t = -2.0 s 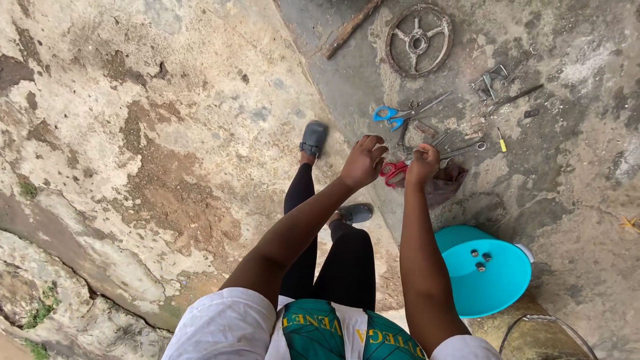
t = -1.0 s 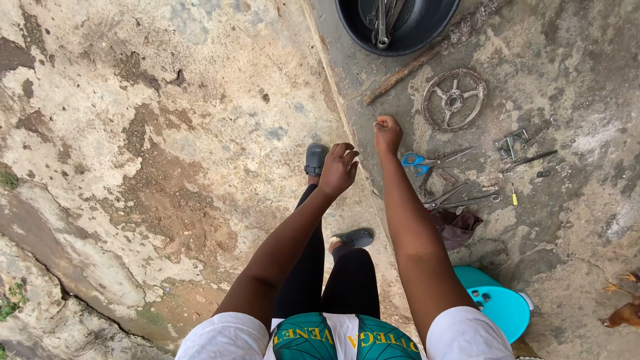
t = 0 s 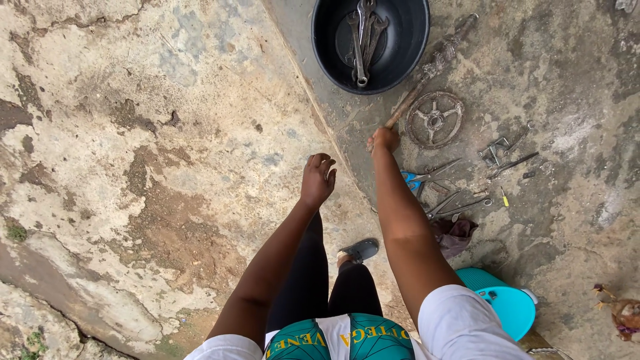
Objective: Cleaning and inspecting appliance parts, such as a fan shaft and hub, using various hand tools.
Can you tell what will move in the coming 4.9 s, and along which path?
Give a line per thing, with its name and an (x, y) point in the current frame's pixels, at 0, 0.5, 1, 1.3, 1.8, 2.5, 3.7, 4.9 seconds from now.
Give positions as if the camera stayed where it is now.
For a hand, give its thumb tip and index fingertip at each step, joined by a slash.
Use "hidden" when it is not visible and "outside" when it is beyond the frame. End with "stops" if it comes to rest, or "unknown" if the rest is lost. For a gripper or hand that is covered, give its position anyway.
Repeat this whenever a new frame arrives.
long metal shaft with worm gear: (422, 79) (409, 151) (413, 172) (424, 189) (430, 208) (420, 276) outside outside
maroon cloth rag: (453, 236) (453, 236) (453, 236) (453, 236) (453, 236) (453, 236) (444, 240) outside
left hand: (334, 170)/(335, 162) (344, 180)/(345, 172) (358, 200)/(358, 192) (367, 209)/(362, 206) (375, 198)/(372, 180) (383, 158)/(377, 169) (379, 251)/(375, 261) (479, 317)/(471, 303)
right hand: (379, 126)/(378, 130) (361, 186)/(367, 187) (357, 203)/(363, 205) (362, 208)/(365, 211) (367, 239)/(374, 240) (379, 243)/(383, 243) (458, 227)/(464, 236) outside

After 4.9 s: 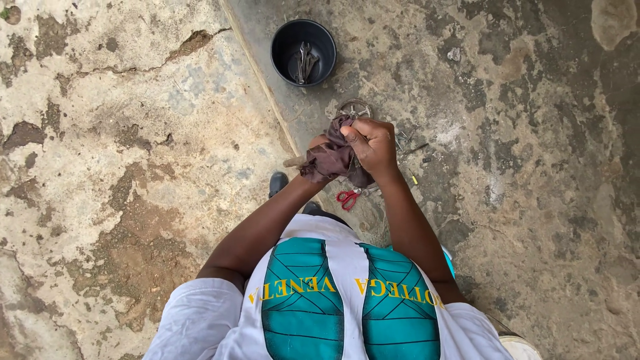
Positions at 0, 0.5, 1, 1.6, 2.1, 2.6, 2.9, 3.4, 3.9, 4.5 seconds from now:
long metal shaft with worm gear: (304, 160) (342, 145) (332, 142) (317, 150) (264, 130) (211, 102) (180, 95) (158, 88) (160, 77) (223, 79)
maroon cloth rag: (336, 157) (388, 157) (355, 133) (336, 175) (311, 141) (279, 112) (229, 110) (210, 126) (215, 136) (242, 113)
left hand: (354, 153)/(349, 145) (361, 150)/(343, 146) (365, 138)/(346, 149) (349, 146)/(335, 157) (234, 89)/(235, 111) (118, 63)/(141, 87) (85, 63)/(113, 86) (144, 67)/(150, 83) (150, 79)/(152, 85) (204, 38)/(206, 58)
right hand: (342, 127)/(358, 137) (400, 124)/(415, 144) (328, 157)/(353, 127) (330, 168)/(337, 145) (317, 140)/(321, 124) (285, 119)/(288, 101) (241, 111)/(233, 90) (207, 125)/(201, 99) (218, 137)/(204, 112) (242, 100)/(246, 88)

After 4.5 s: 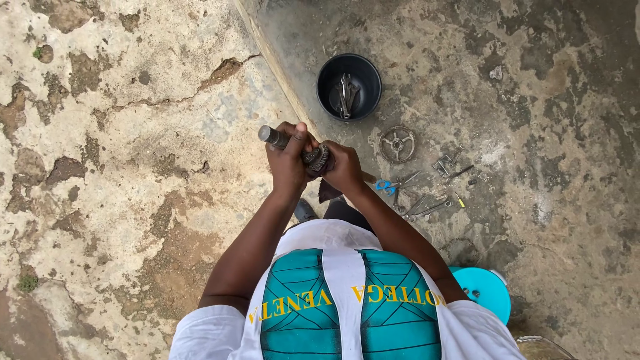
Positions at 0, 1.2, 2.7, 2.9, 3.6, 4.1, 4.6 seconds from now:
long metal shaft with worm gear: (318, 160) (384, 151) (439, 84) (447, 61) (436, 10) (377, 7) (364, 73)
maroon cloth rag: (324, 180) (357, 178) (384, 150) (398, 145) (428, 100) (413, 115) (476, 77)
left hand: (301, 125)/(300, 141) (395, 141)/(375, 147) (443, 71)/(417, 76) (434, 24)/(411, 38) outside outside (270, 49)/(290, 66)
right hand: (317, 162)/(322, 151) (359, 170)/(358, 154) (386, 150)/(388, 126) (400, 148)/(405, 122) (430, 94)/(447, 90) (411, 116)/(424, 100) (458, 81)/(451, 73)

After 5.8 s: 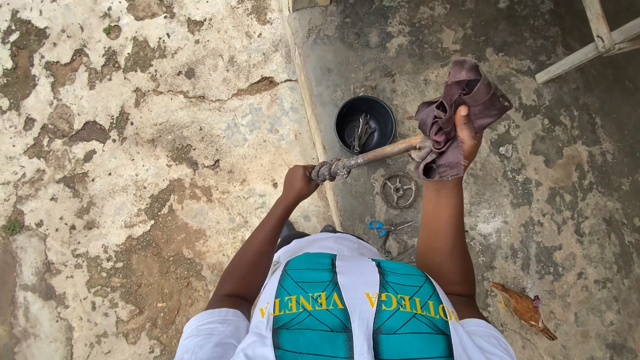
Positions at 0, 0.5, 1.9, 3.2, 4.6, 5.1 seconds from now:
long metal shaft with worm gear: (355, 161) (346, 156) (256, 105) (258, 99) (243, 100) (240, 82)
maroon cloth rag: (453, 118) (503, 99) (259, 184) (250, 167) (238, 168) (237, 131)
left hand: (324, 179)/(320, 172) (307, 192)/(299, 186) (259, 184)/(256, 185) (253, 174)/(256, 172) (252, 190)/(251, 177) (273, 165)/(269, 163)
right hand: (467, 111)/(467, 94) (537, 80)/(528, 73) (251, 186)/(247, 178) (253, 163)/(247, 157) (219, 170)/(202, 141) (220, 134)/(223, 103)

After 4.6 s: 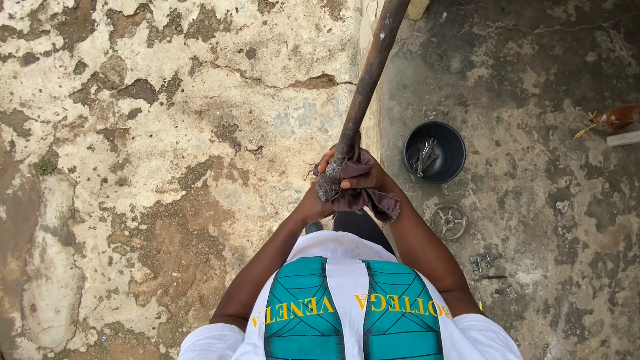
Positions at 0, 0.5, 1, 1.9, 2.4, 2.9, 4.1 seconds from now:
long metal shaft with worm gear: (356, 112) (352, 92) (379, 65) (427, 57) (462, 44) (414, 11) outside
maroon cloth rag: (362, 190) (358, 148) (372, 134) (426, 121) (432, 123) (449, 113) (471, 98)
left hand: (343, 204)/(343, 190) (363, 181)/(359, 178) (364, 162)/(362, 154) (450, 39)/(435, 60) (457, 2)/(443, 28) outside outside
right hand: (342, 188)/(328, 154) (341, 147)/(349, 116) (358, 132)/(371, 101) (407, 123)/(429, 90) (429, 111)/(447, 95) (432, 108)/(440, 87) (464, 84)/(464, 90)

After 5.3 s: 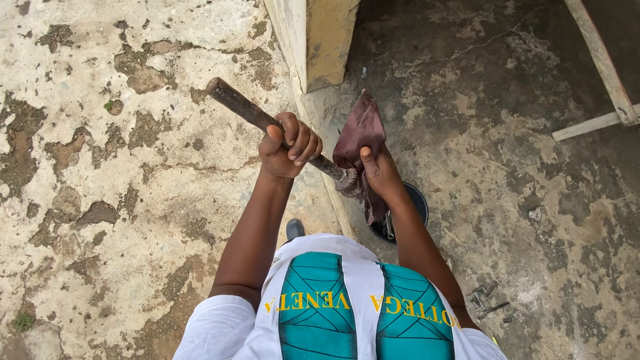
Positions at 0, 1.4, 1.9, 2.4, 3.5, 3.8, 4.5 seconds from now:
long metal shaft with worm gear: (303, 151) (279, 133) (256, 135) (198, 147) (142, 179) (139, 176) (148, 169)
maroon cloth rag: (361, 145) (362, 154) (310, 151) (325, 146) (250, 157) (257, 153) (263, 145)
left hand: (266, 129)/(287, 145) (238, 93)/(258, 116) (202, 105)/(228, 122) (115, 133)/(152, 142) (51, 199)/(96, 193) (49, 197)/(95, 190) (61, 192)/(106, 184)
right hand: (362, 153)/(363, 151) (374, 151)/(375, 136) (302, 167)/(301, 141) (324, 126)/(328, 120) (236, 156)/(223, 152) (235, 179)/(220, 173) (248, 150)/(239, 147)

